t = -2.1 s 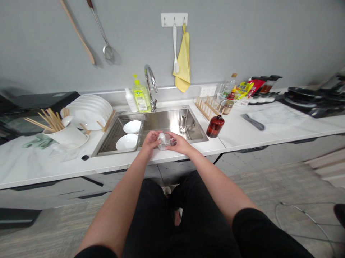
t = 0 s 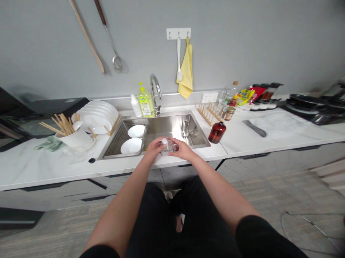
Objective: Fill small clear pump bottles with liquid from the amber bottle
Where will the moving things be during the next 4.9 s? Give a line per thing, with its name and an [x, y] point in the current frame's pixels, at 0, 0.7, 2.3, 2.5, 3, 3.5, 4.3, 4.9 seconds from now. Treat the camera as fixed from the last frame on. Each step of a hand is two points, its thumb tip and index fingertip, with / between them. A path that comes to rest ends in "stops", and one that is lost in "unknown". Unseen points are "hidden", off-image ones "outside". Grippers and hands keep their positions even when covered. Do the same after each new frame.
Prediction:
small clear plastic bottle: [168, 147] [170, 146] [170, 145] [169, 145] [169, 145] [170, 145] [169, 145] [191, 151]
white pump head with tube: [164, 142] [162, 142] hidden [77, 165] [86, 164] [86, 163] [88, 158] [88, 158]
right hand: [167, 155]/[167, 139] [168, 154]/[169, 138] [169, 150]/[171, 139] [169, 150]/[171, 139] [169, 151]/[171, 139] [170, 151]/[171, 139] [170, 152]/[171, 140] [190, 156]/[192, 144]

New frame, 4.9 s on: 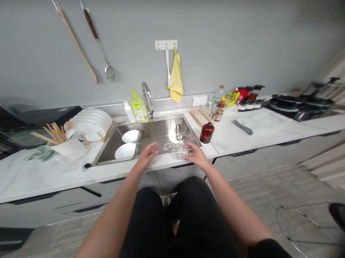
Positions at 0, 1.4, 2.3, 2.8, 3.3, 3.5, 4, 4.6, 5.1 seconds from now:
small clear plastic bottle: [182, 151] [198, 146] [167, 137] [167, 138] stops
amber bottle: [207, 133] hidden [152, 135] [153, 136] stops
right hand: [181, 157]/[184, 145] [198, 150]/[200, 140] [167, 142]/[168, 133] [167, 143]/[167, 134] stops

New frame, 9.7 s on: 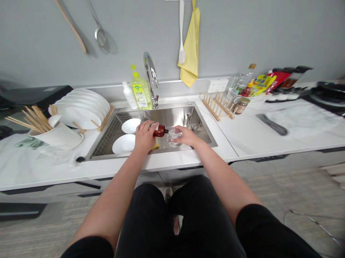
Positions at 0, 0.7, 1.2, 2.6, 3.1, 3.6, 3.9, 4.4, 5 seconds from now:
small clear plastic bottle: [174, 135] [174, 135] [174, 135] [174, 135] [174, 134] [173, 133] [174, 131] [177, 129] [196, 139]
amber bottle: [158, 131] [159, 131] [158, 131] [159, 131] [158, 131] [156, 129] [148, 126] [150, 150] [175, 157]
left hand: [153, 134]/[159, 124] [153, 134]/[159, 124] [153, 134]/[160, 124] [153, 135]/[160, 124] [153, 135]/[159, 124] [155, 135]/[155, 123] [155, 133]/[146, 122] [157, 156]/[147, 143] [181, 168]/[174, 149]
right hand: [172, 141]/[172, 130] [173, 141]/[172, 131] [172, 142]/[172, 131] [173, 142]/[172, 131] [173, 142]/[172, 131] [173, 139]/[173, 129] [175, 136]/[176, 126] [177, 134]/[178, 123] [195, 146]/[199, 132]

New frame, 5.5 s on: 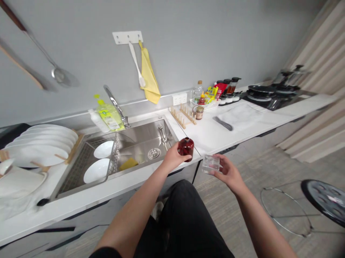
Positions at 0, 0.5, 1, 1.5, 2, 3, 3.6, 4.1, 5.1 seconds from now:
small clear plastic bottle: [211, 164] [220, 167] [209, 169] [166, 171] [142, 166] [144, 166] [143, 169] [143, 171] [145, 166]
white pump head with tube: [33, 204] [33, 204] [33, 204] [33, 204] [33, 204] [28, 204] [65, 181] [125, 166] [142, 163]
amber bottle: [186, 148] [189, 132] [185, 128] stops
left hand: [191, 158]/[185, 145] [193, 138]/[188, 129] [182, 144]/[177, 132] [126, 171]/[127, 166] [120, 175]/[124, 167] [38, 204]/[19, 209] [65, 187]/[61, 183] [126, 172]/[126, 166] [140, 170]/[143, 159]
right hand: [210, 170]/[213, 157] [220, 174]/[223, 160] [209, 177]/[211, 161] [166, 178]/[168, 161] [142, 173]/[144, 158] [144, 173]/[145, 159] [144, 177]/[144, 161] stops

